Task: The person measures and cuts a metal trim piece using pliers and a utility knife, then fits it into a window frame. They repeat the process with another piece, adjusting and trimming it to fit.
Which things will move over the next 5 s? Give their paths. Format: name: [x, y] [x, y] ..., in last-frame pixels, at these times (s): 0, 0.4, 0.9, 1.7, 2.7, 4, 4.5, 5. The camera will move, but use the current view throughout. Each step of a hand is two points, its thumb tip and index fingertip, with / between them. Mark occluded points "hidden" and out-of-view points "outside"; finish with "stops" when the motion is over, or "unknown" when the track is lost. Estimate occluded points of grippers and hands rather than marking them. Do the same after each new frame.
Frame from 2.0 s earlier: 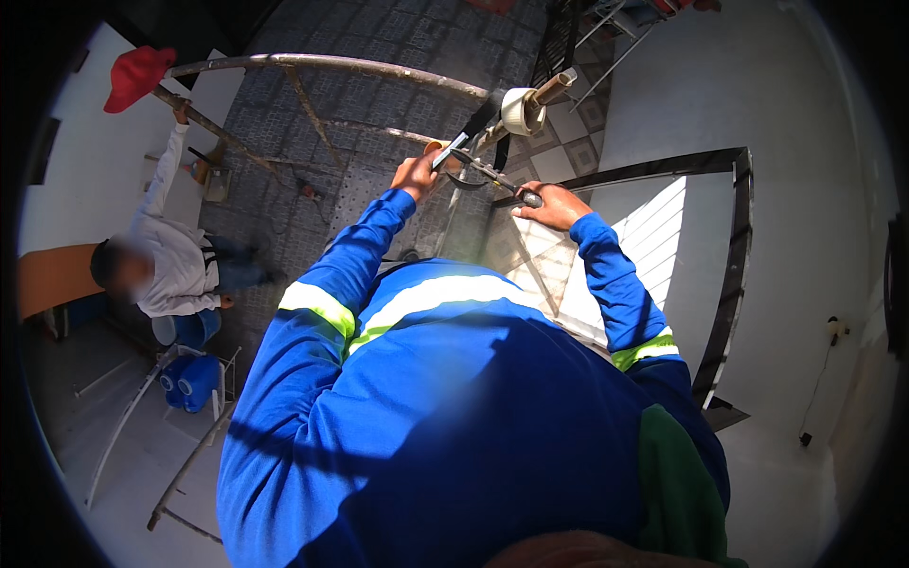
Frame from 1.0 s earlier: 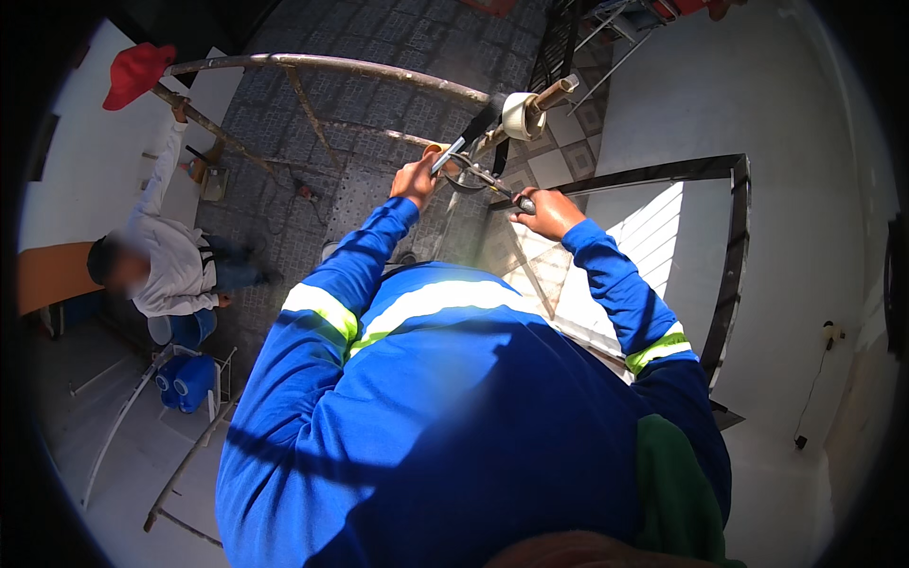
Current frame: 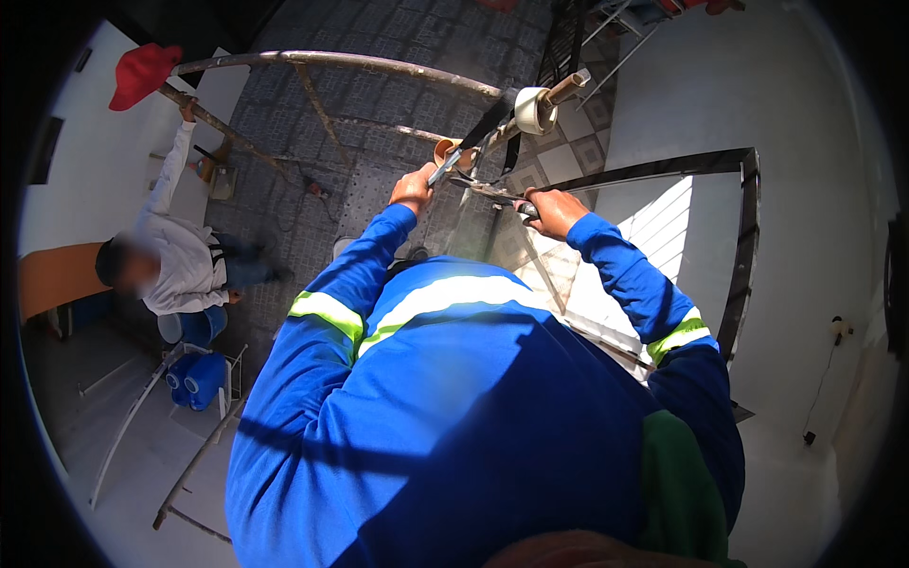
long silver metal trim strip: [443, 168] [439, 152] [437, 125] [435, 119] stops
red and yellow tin snips: [497, 195] [487, 186] [480, 168] [484, 162] [487, 161] stops
left hand: [427, 182]/[429, 177] [423, 171]/[426, 163] [423, 149]/[422, 135] [425, 146]/[419, 125] [427, 144]/[423, 129] [427, 146]/[425, 132] [429, 139]/[424, 131] [431, 140]/[425, 130]
right hand: [522, 220]/[526, 202] [507, 225]/[515, 206] [481, 214]/[500, 186] [491, 199]/[518, 170] [489, 200]/[515, 171] [498, 201]/[525, 170] stops

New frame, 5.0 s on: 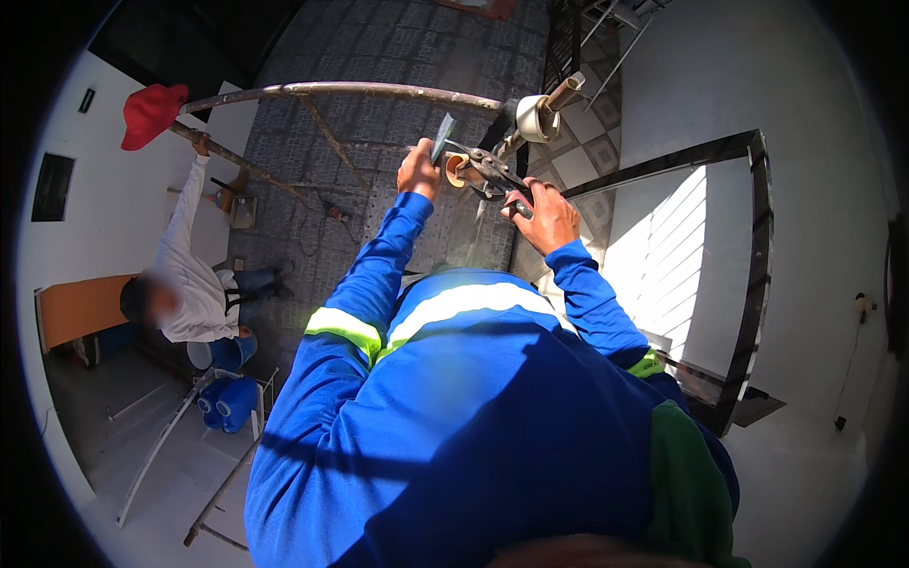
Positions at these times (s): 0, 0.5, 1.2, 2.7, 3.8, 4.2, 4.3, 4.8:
long silver metal trim strip: [442, 136] [447, 147] [447, 160] [448, 148] [454, 156] [452, 156] [449, 158] [447, 164]
red and yellow tin snips: [496, 175] [510, 170] [507, 184] [497, 192] [497, 197] [494, 196] [494, 195] [490, 201]
left hand: [436, 160]/[429, 151] [441, 165]/[434, 156] [450, 173]/[447, 173] [437, 168]/[445, 158] [450, 172]/[454, 162] [452, 171]/[446, 169] [448, 172]/[442, 171] [452, 185]/[444, 188]
right hand: [506, 211]/[528, 180] [533, 200]/[544, 179] [517, 219]/[522, 208] [511, 232]/[512, 210] [514, 243]/[515, 223] [515, 239]/[511, 219] [523, 229]/[523, 212] [505, 241]/[506, 225]

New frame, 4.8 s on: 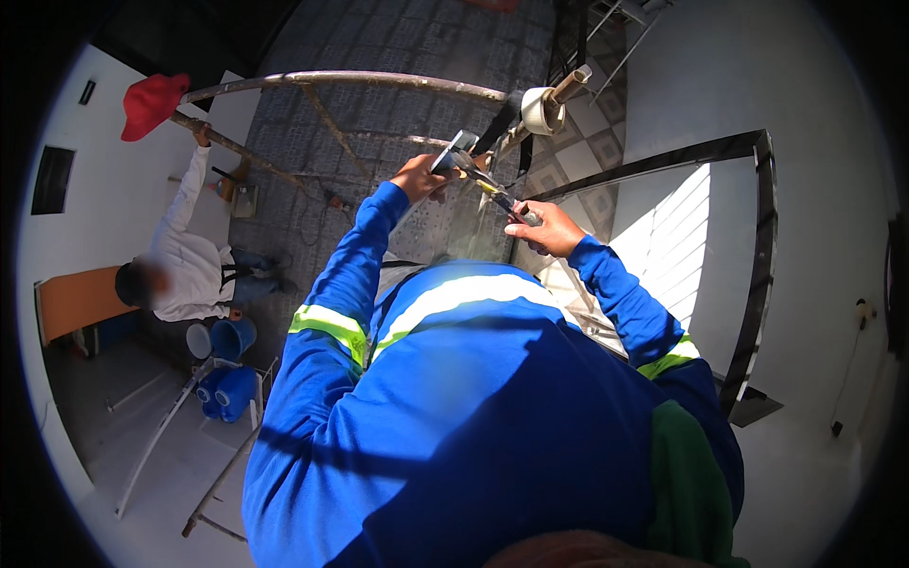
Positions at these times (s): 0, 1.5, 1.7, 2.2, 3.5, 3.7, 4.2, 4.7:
red and yellow tin snips: [494, 192] [520, 182] [521, 182] [520, 175] stops
left hand: [456, 175]/[448, 178] [465, 167]/[467, 162] [466, 166]/[467, 160] [467, 161]/[466, 156] [466, 166]/[468, 153] [466, 166]/[468, 154] [472, 164]/[468, 165] [460, 172]/[461, 165]
right hand: [509, 232]/[510, 216] [533, 218]/[543, 200] [535, 217]/[546, 201] [537, 209]/[543, 193] [542, 208]/[547, 189] [542, 207]/[547, 188] [552, 207]/[555, 189] [553, 209]/[553, 180]

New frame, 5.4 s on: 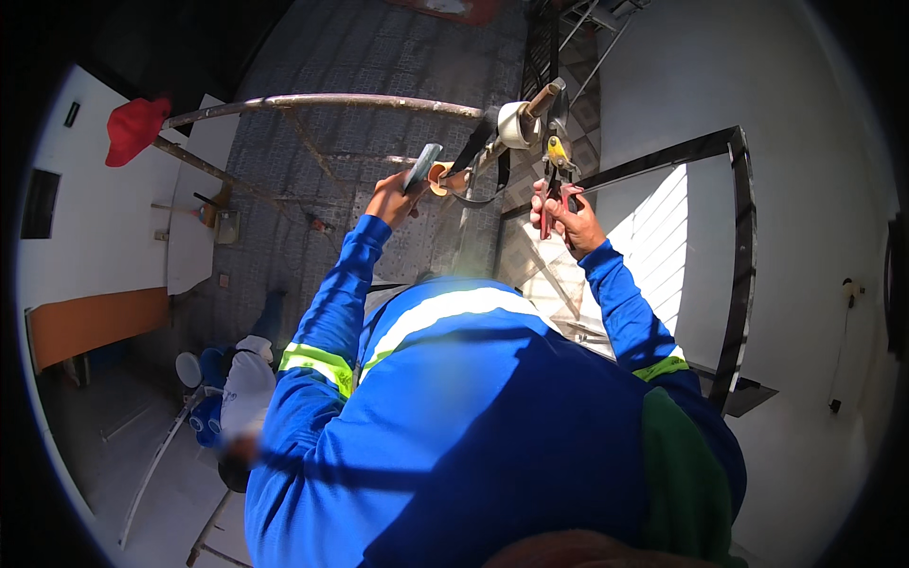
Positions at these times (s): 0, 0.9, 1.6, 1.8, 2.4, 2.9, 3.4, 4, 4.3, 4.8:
long silver metal trim strip: [422, 168] [321, 197] [261, 266] [248, 288] [275, 292] [337, 226] [421, 197] [427, 216] [428, 206] [423, 183]
red and yellow tin snips: [555, 160] [611, 78] [575, 93] stops
worn red-handled pliers: hidden [279, 202] [279, 202] [279, 202] [329, 187] [395, 171] [475, 162] [483, 170] [486, 167] [478, 154]
left hand: [429, 182]/[421, 191] [341, 189]/[344, 198] [252, 218]/[264, 215] [220, 234]/[234, 231] [275, 254]/[290, 254] [343, 229]/[352, 230] [419, 211]/[426, 211] [421, 228]/[421, 230] [415, 221]/[415, 223] [415, 199]/[417, 212]
right hand: [546, 199]/[540, 185] [570, 103]/[568, 90] [553, 149]/[560, 150] [428, 229]/[427, 216] [293, 250]/[278, 241] [458, 206]/[430, 178] [564, 185]/[529, 164] [552, 166]/[517, 156] [542, 169]/[518, 155] [528, 166]/[512, 141]

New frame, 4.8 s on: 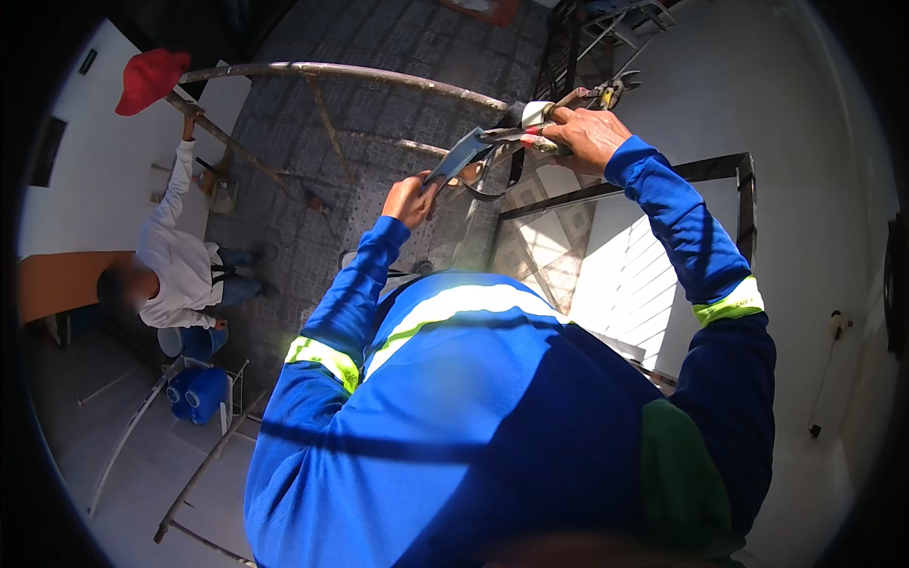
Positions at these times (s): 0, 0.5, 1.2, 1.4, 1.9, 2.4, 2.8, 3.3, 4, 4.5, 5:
long silver metal trim strip: [447, 165] [424, 141] [424, 138] [424, 138] [424, 146] [426, 144] [424, 145] [424, 148] [424, 147] [424, 148] [429, 155]
worn red-handled pliers: [527, 136] [512, 150] [498, 142] [500, 141] [501, 151] [500, 155] [500, 151] [501, 144] [503, 144] [506, 141] [508, 149]
left hand: [439, 179]/[437, 192] [418, 161]/[418, 179] [414, 163]/[419, 157] [412, 163]/[419, 157] [419, 179]/[428, 174] [415, 163]/[415, 169] [414, 177]/[415, 167] [413, 180]/[414, 167] [409, 170]/[415, 169] [412, 180]/[413, 169] [424, 184]/[432, 179]
right hand: [557, 160]/[544, 135] [515, 187]/[512, 175] [483, 187]/[494, 164] [486, 186]/[496, 157] [487, 191]/[494, 163] [486, 195]/[489, 179] [491, 198]/[494, 167] [498, 187]/[499, 157] [502, 186]/[503, 159] [505, 181]/[507, 154] [512, 184]/[500, 151]

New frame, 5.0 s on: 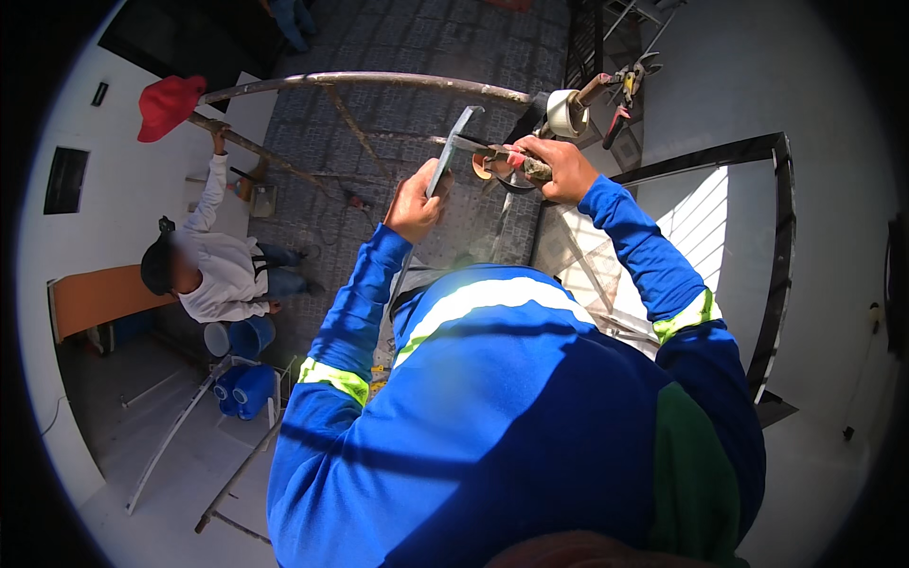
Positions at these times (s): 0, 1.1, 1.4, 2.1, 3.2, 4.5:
long silver metal trim strip: [443, 162] [443, 193] [450, 203] [456, 222] [463, 229] [445, 213]
worn red-handled pliers: [511, 158] [558, 190] [563, 197] [587, 207] [586, 228] [529, 202]
left hand: [441, 191]/[449, 185] [451, 197]/[435, 196] [442, 212]/[439, 199] [455, 230]/[451, 213] [469, 242]/[465, 227] [468, 186]/[480, 191]
right hand: [533, 184]/[516, 150] [583, 218]/[558, 198] [591, 229]/[564, 205] [619, 233]/[601, 209] [610, 254]/[589, 246] [534, 242]/[529, 200]

